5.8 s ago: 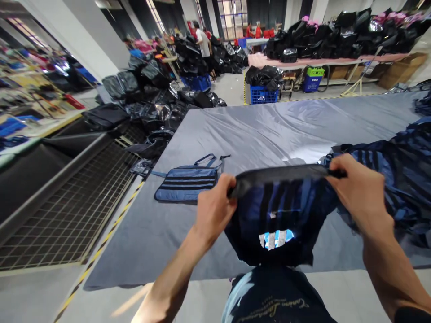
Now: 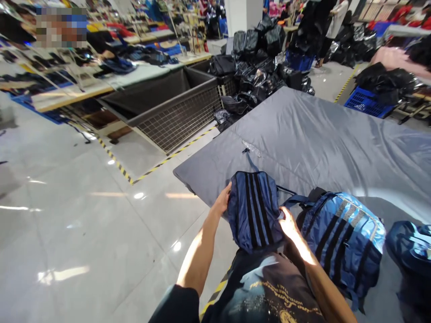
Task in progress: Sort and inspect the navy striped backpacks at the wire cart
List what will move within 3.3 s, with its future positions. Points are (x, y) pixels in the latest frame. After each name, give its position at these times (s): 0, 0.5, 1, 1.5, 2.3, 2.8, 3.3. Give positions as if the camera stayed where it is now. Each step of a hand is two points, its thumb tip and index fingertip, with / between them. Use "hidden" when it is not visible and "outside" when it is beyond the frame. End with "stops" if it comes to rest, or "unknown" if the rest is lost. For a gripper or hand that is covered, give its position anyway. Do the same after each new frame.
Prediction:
navy backpack with black stripes: (255, 211) (263, 215) (275, 224) (289, 220) outside (339, 231) (340, 237)
left hand: (235, 183)/(237, 189) (257, 205)/(253, 200) (255, 218)/(249, 220) (262, 198)/(266, 199) (393, 162)/(387, 155) (314, 228)/(300, 209) (324, 243)/(316, 234)
right hand: (281, 219)/(277, 210) (303, 228)/(297, 225) unknown

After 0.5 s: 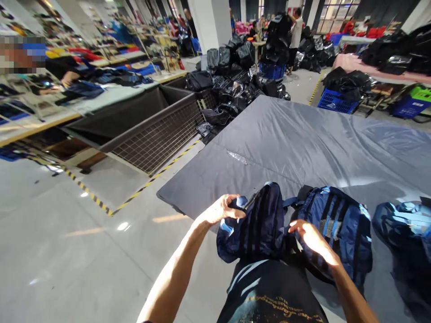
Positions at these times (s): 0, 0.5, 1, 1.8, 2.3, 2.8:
navy backpack with black stripes: (255, 224) (264, 232) (278, 225) (406, 232) (331, 226) (333, 231)
left hand: (245, 216)/(241, 211) (243, 230)/(238, 234) (249, 208)/(253, 208) (352, 157)/(347, 152) (307, 227)/(292, 210) (319, 241)/(311, 232)

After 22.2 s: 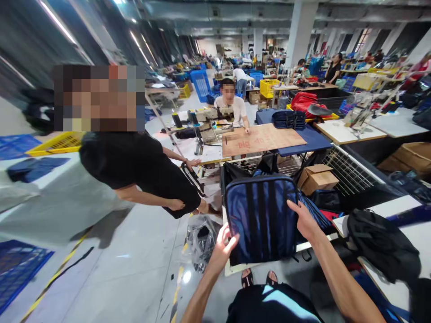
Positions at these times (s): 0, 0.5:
navy striped backpack panel: (261, 219) (273, 217)
left hand: (238, 236)/(234, 223) (280, 234)/(268, 216)
right hand: (285, 202)/(283, 199) (272, 200)/(273, 201)

